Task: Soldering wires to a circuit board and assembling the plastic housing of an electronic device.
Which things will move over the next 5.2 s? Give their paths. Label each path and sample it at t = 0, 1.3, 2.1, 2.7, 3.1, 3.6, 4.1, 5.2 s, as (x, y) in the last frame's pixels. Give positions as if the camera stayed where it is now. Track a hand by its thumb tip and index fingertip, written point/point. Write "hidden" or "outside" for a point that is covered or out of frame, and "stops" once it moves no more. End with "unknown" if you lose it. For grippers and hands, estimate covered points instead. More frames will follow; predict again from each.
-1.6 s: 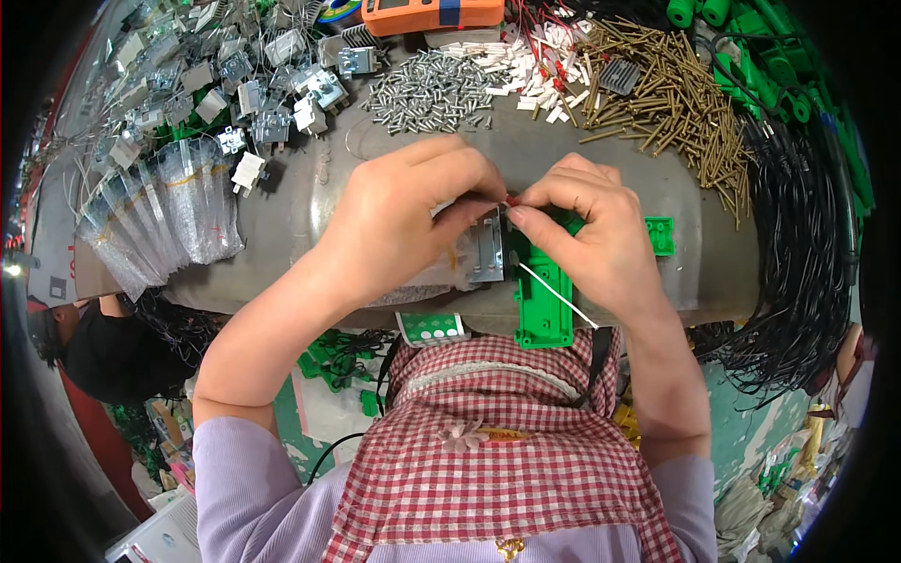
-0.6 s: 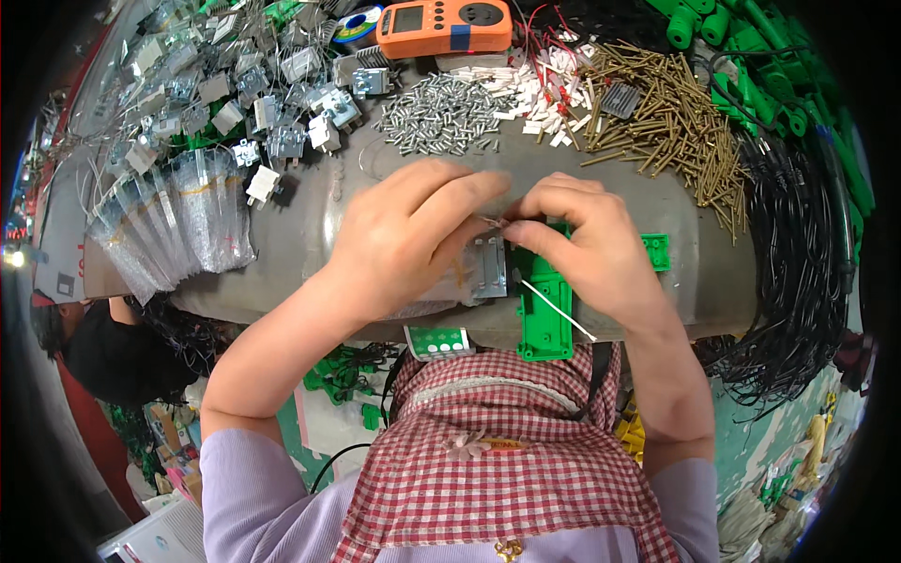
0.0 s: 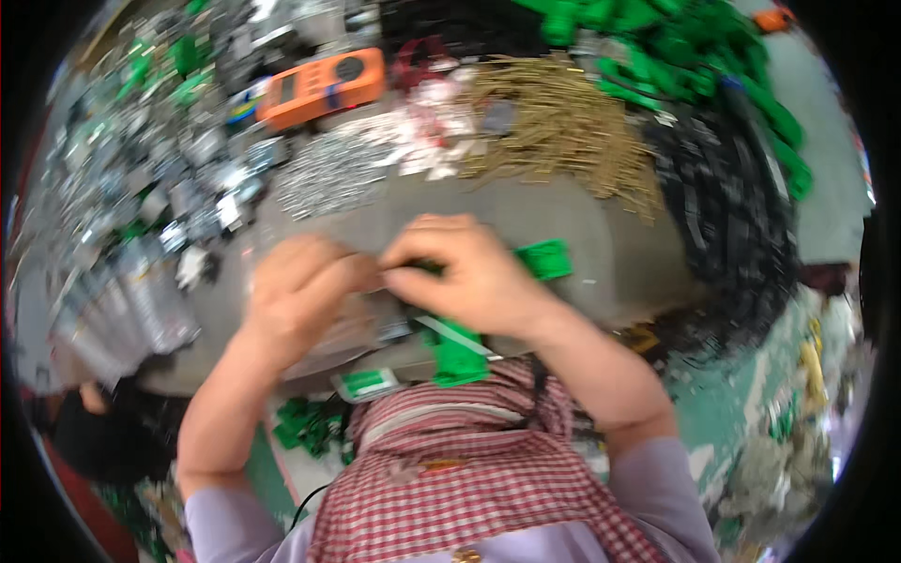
black power cord: hidden (775, 181) (789, 208) (701, 227) (658, 205) (645, 202) (624, 206) (638, 203)
small white insulating sleeve: hidden hidden hidden hidden hidden (417, 157) (423, 214) (441, 225)
red wire with white sleeve: (381, 273) (415, 283) stops
left hand: (358, 286)/(364, 272) (699, 276)/(711, 183) (651, 369)/(644, 320) (529, 291)/(558, 272) (466, 140)/(458, 125) (448, 157)/(447, 145) (439, 225)/(427, 212) (456, 238)/(439, 225)
right hand: (393, 282)/(392, 267) (808, 170)/(799, 152) (819, 192)/(810, 176) (775, 160)/(792, 141) (526, 212)/(530, 200) (509, 222)/(492, 221) (496, 208)/(501, 201) (509, 212)/(518, 195)

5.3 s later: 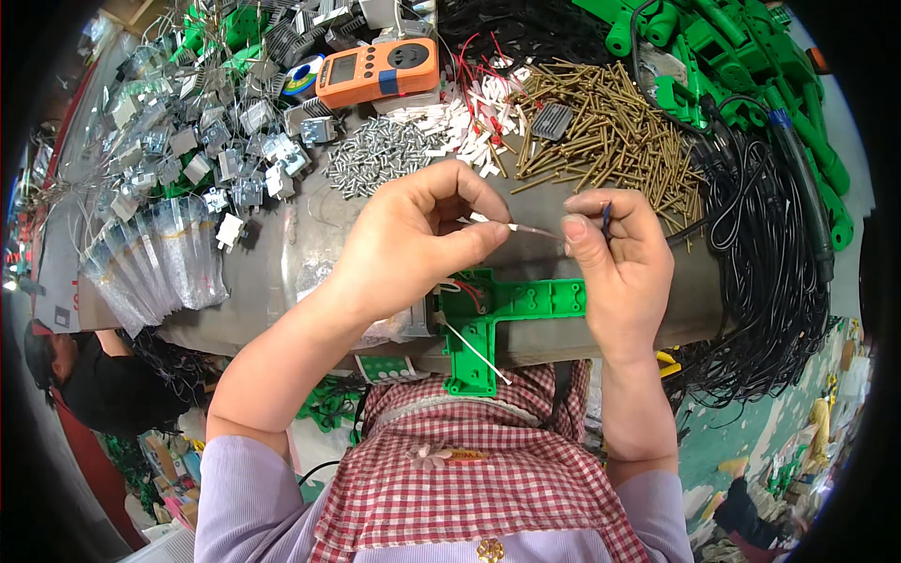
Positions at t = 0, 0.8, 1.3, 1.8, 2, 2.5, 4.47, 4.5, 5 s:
black power cord: (690, 231) (684, 235) (684, 230) (682, 241) (677, 247) (637, 250) (631, 248) (627, 249) (608, 255)
small white insulating sleeve: (493, 221) (490, 231) (514, 240) (538, 248) (562, 257) hidden (499, 259) (498, 261) hidden
white lead wire: (477, 352) (477, 352) (477, 352) (477, 352) (477, 352) hidden (460, 276) stops
left hand: (501, 237)/(491, 218) (498, 253)/(496, 233) (507, 234)/(509, 222) (494, 251)/(502, 230) (442, 321)/(443, 297) (450, 333)/(459, 317) (459, 284)/(456, 268) (459, 284)/(456, 270) (450, 288)/(440, 282)
right hand: (559, 221)/(569, 208) (536, 230)/(552, 216) (550, 242)/(563, 209) (549, 264)/(546, 235) (561, 270)/(557, 253) (496, 279)/(497, 269) (495, 271)/(496, 257) (494, 270)/(494, 254) (464, 276)/(465, 274)

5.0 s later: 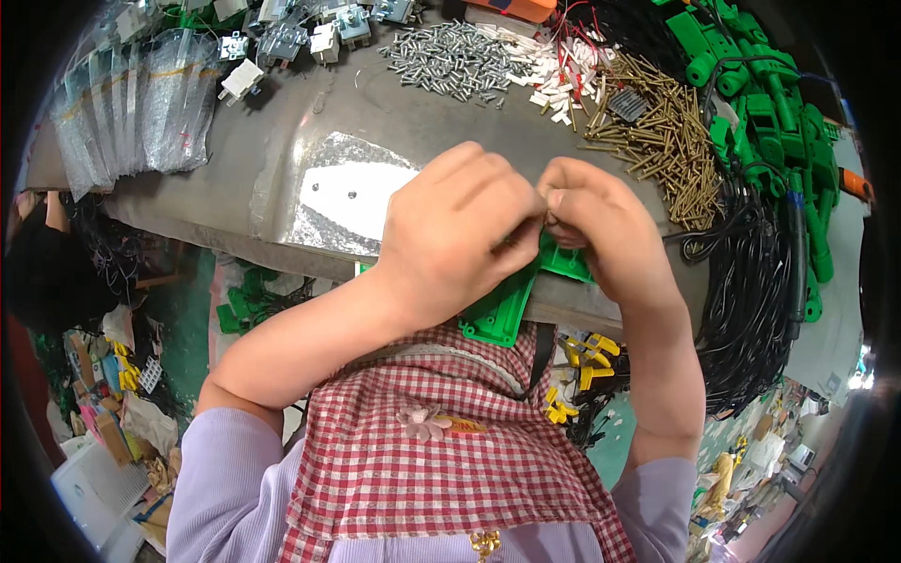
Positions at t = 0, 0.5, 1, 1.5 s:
left hand: (518, 211)/(521, 200) (518, 203)/(520, 184) (510, 194)/(510, 176) (529, 244)/(593, 220)
right hand: (539, 204)/(536, 203) (547, 208)/(555, 194) (548, 191)/(555, 182) (581, 166)/(571, 155)

